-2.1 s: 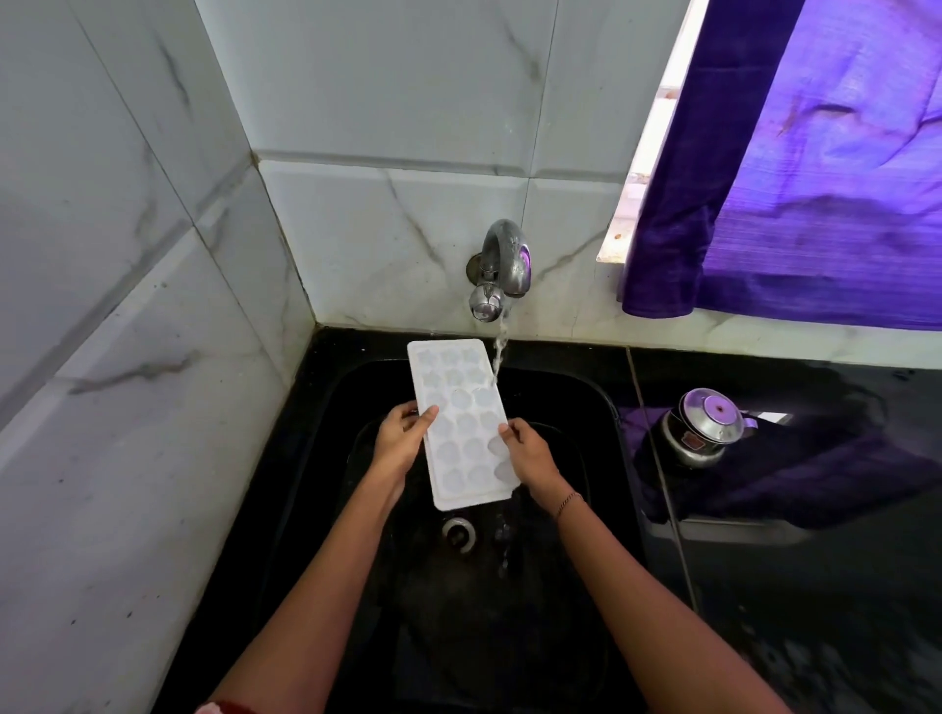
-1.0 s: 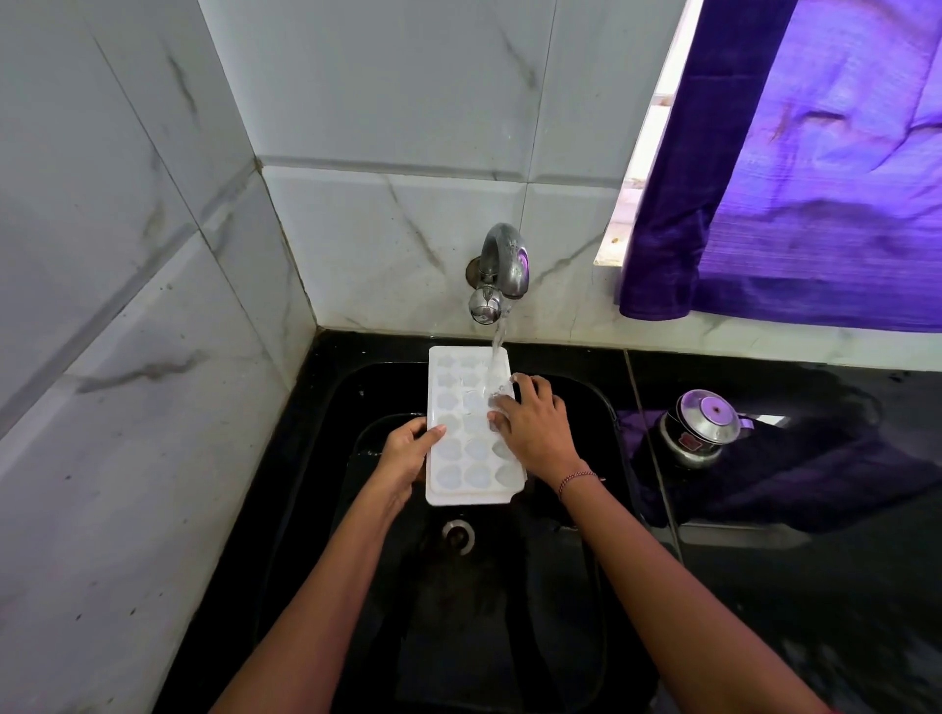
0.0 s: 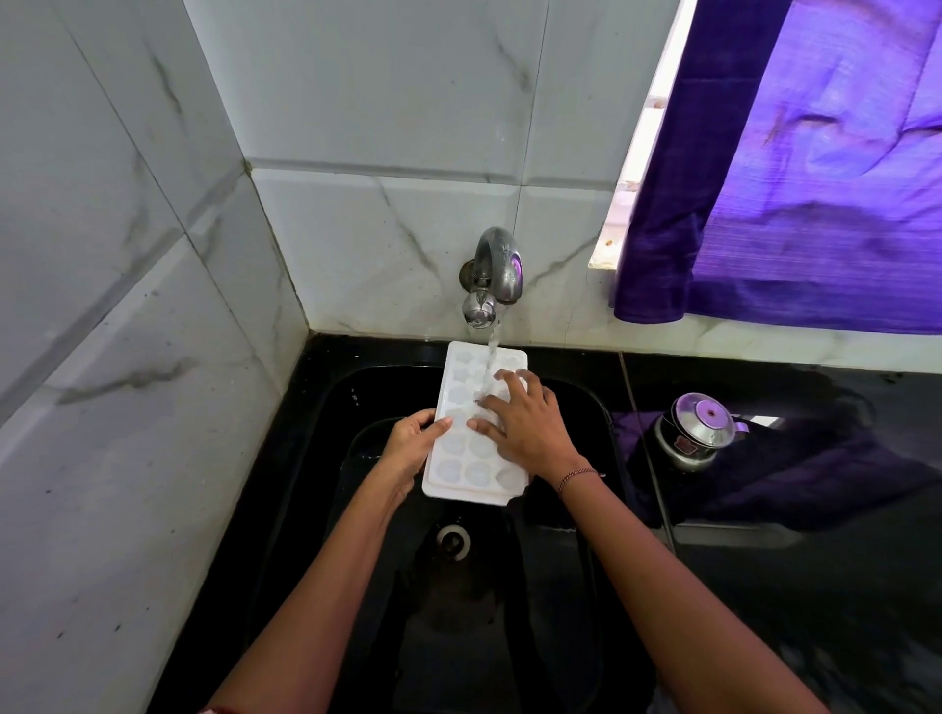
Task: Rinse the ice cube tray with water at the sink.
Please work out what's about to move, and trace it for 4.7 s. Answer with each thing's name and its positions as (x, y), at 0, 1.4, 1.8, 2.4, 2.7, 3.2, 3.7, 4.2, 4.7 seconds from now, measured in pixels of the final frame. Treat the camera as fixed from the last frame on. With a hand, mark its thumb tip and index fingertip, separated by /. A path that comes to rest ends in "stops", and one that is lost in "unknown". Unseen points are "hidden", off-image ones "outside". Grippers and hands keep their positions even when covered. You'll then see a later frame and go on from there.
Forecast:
white ice cube tray: (480, 423) (475, 431) (452, 436) (459, 466) (464, 465) (472, 461) (482, 456) (487, 455) (501, 452)
left hand: (452, 420)/(457, 414) (461, 442)/(450, 427) (437, 450)/(432, 437) (436, 475)/(424, 465) (442, 475)/(431, 463) (450, 471)/(441, 459) (459, 466)/(450, 453) (462, 462)/(454, 449) (476, 457)/(472, 443)
right hand: (473, 420)/(484, 398) (478, 421)/(467, 401) (492, 437)/(483, 427) (506, 431)/(479, 411) (502, 424)/(485, 408) (491, 421)/(485, 404) (479, 417)/(485, 407) (473, 420)/(489, 396) (474, 407)/(488, 400)

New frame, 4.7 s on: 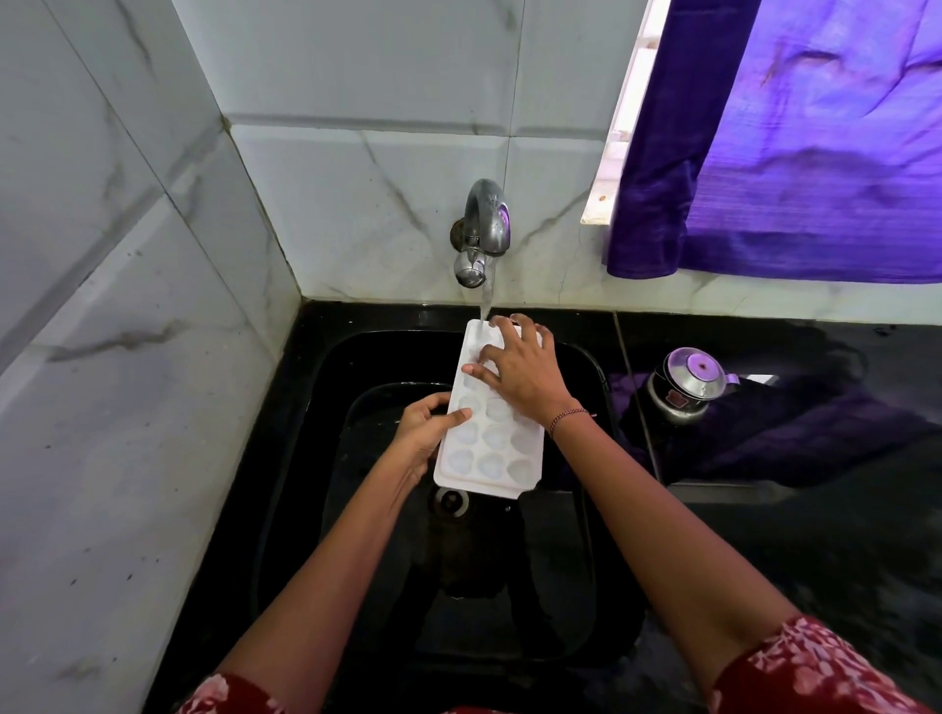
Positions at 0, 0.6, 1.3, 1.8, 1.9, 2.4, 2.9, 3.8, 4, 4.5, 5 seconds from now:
white ice cube tray: (495, 408) (490, 417) (475, 433) (482, 449) (483, 440) (465, 435) (446, 381) (471, 438) (474, 438) (476, 430) (467, 428)
left hand: (471, 413)/(466, 400) (466, 419)/(461, 407) (453, 440)/(446, 427) (460, 454)/(454, 440) (461, 451)/(455, 435) (452, 441)/(447, 422) (413, 420)/(419, 389) (449, 445)/(440, 432) (450, 445)/(442, 432) (454, 441)/(443, 426) (445, 435)/(435, 421)
right hand: (468, 364)/(482, 359) (463, 382)/(474, 364) (469, 376)/(480, 358) (459, 381)/(472, 368) (460, 384)/(468, 366) (462, 378)/(473, 355) (484, 397)/(479, 389) (503, 376)/(477, 360) (501, 373)/(477, 361) (496, 375)/(476, 357) (494, 380)/(468, 353)

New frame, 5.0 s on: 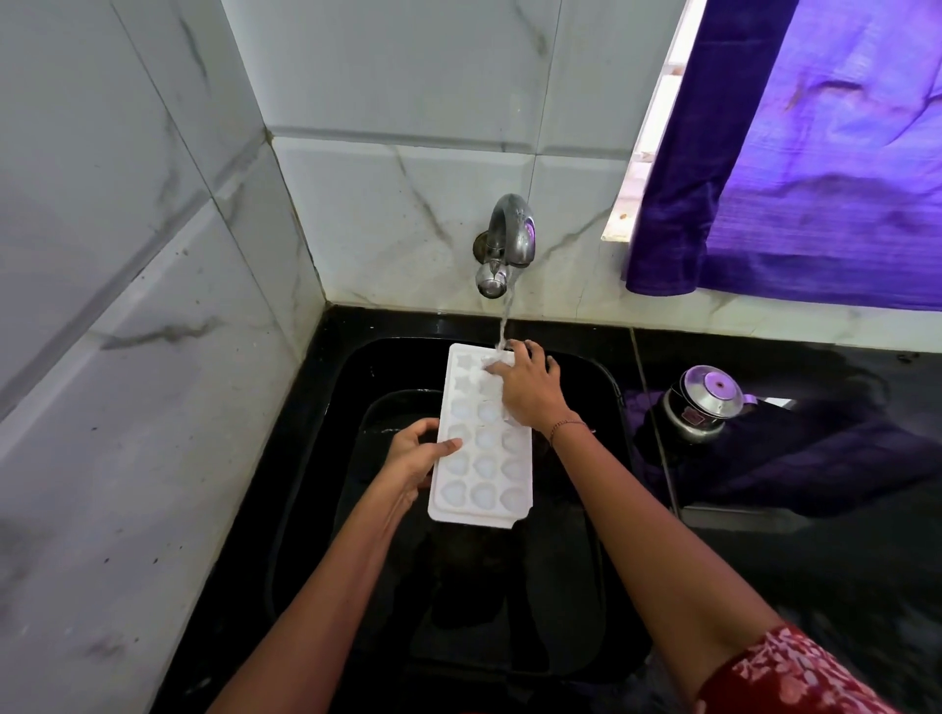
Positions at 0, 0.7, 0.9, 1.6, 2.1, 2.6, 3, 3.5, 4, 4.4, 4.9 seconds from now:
white ice cube tray: (483, 434) (460, 445) (455, 444) (482, 434) (488, 433) (474, 405) (500, 407) (487, 396) (479, 399) (486, 385) (510, 365)
left hand: (461, 440)/(452, 426) (438, 452)/(430, 437) (433, 454)/(425, 439) (458, 442)/(452, 426) (464, 438)/(460, 423) (448, 379)/(454, 399) (492, 352)/(497, 368) (411, 395)/(404, 379) (413, 442)/(420, 432) (434, 437)/(439, 425) (449, 419)/(454, 407)
right hand: (511, 388)/(486, 362) (490, 385)/(491, 372) (483, 385)/(483, 371) (505, 378)/(511, 359) (471, 408)/(468, 369) (475, 413)/(475, 383) (517, 384)/(523, 381) (529, 364)/(527, 365) (523, 353)/(525, 359) (516, 333)/(538, 300) (451, 429)/(445, 386)

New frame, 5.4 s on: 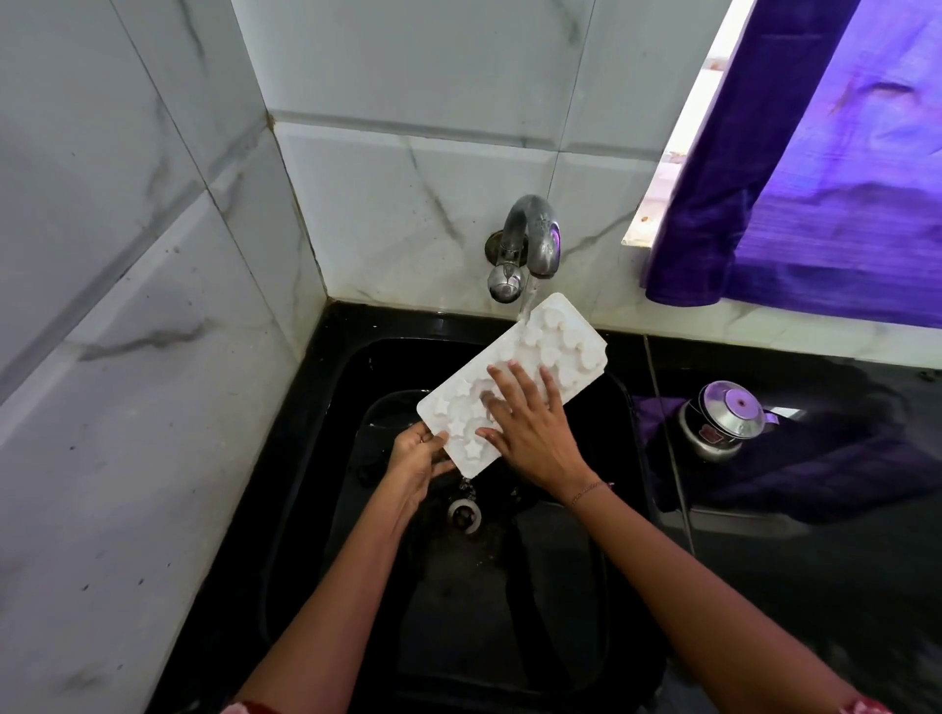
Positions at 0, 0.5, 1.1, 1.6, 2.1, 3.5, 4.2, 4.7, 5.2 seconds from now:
white ice cube tray: (512, 384) (483, 391) (480, 385) (469, 398) (483, 404) (479, 416) (502, 405) (531, 411) (472, 409)
left hand: (448, 435)/(450, 422) (424, 441)/(426, 427) (432, 444)/(435, 430) (420, 463)/(420, 449) (434, 469)/(436, 454) (400, 450)/(398, 435) (419, 412)/(426, 402) (433, 400)/(447, 386) (387, 403)/(392, 393)
right hand: (480, 425)/(491, 399) (532, 363)/(555, 323) (448, 488)/(451, 434) (531, 432)/(520, 394) (511, 392)/(530, 339) (567, 389)/(549, 387) (587, 381)/(590, 360) (446, 407)/(455, 365) (529, 402)/(542, 360)

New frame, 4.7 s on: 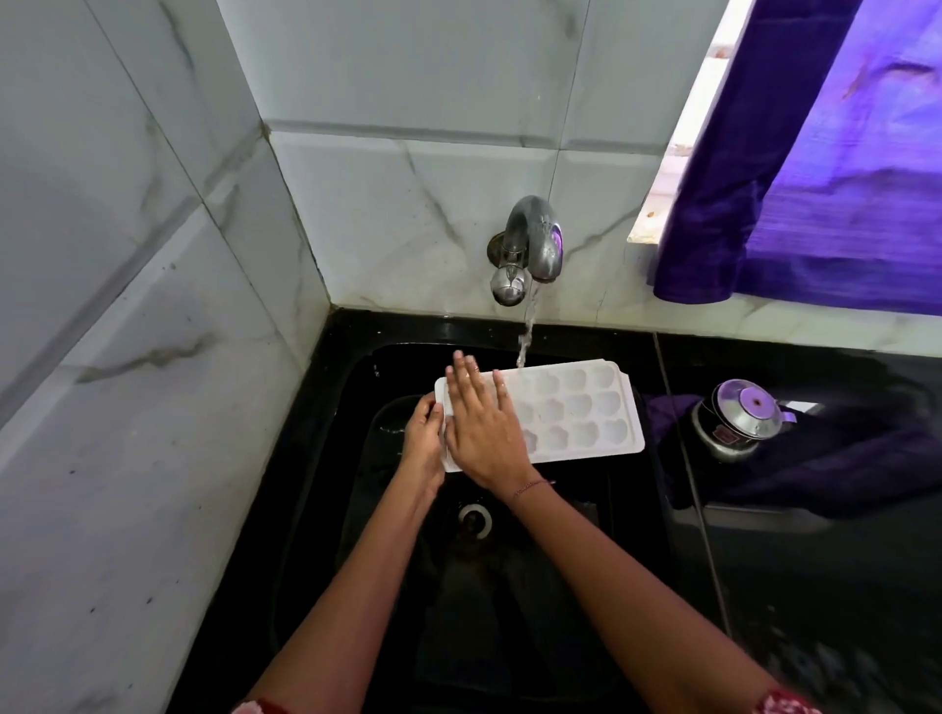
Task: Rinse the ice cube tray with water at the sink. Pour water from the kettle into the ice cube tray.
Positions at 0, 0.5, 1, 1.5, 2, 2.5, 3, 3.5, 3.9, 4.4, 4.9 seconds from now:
white ice cube tray: (539, 415) (479, 415) (492, 424) (486, 419) (494, 430) (487, 434) (502, 472) (628, 533) (751, 546) (774, 533) (765, 528)
left hand: (439, 407)/(452, 393) (392, 411)/(397, 400) (398, 417)/(407, 408) (394, 410)/(401, 399) (411, 440)/(399, 420) (393, 443)/(387, 425) (408, 467)/(397, 448) (517, 525)/(514, 507) (642, 529)/(637, 515) (669, 514)/(670, 503) (653, 481)/(626, 462)
right hand: (451, 414)/(460, 371) (536, 407)/(549, 363) (491, 270)/(496, 292) (567, 387)/(569, 397) (584, 434)/(593, 420) (581, 453)/(593, 439) (603, 469)/(605, 462) (732, 531)/(726, 528) (852, 551)/(847, 549) (866, 534)/(867, 537) (876, 496)/(871, 496)

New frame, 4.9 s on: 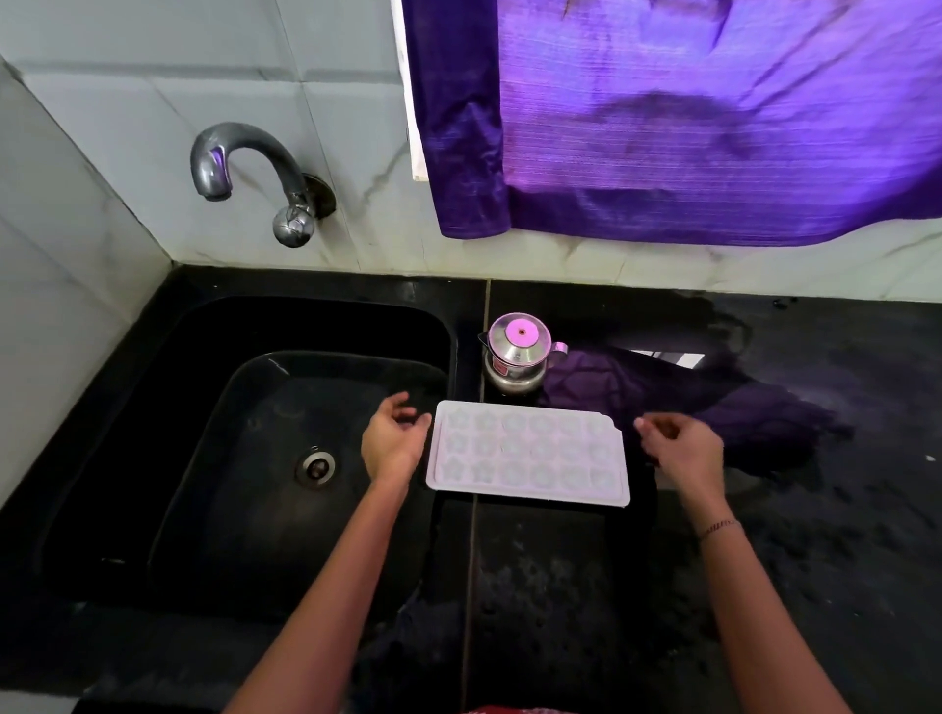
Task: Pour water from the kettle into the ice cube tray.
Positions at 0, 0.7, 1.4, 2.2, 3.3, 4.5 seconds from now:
small steel kettle: (518, 352) (523, 349) (523, 359) (514, 385) (512, 386) (539, 396)
left hand: (425, 412)/(407, 396) (502, 324)/(506, 330) (480, 336)/(487, 325) (436, 424)/(438, 403) stops
right hand: (636, 420)/(641, 421) (547, 333)/(542, 353) (548, 325)/(567, 356) (528, 341)/(555, 377) (522, 341)/(542, 377) (552, 353)/(577, 390)

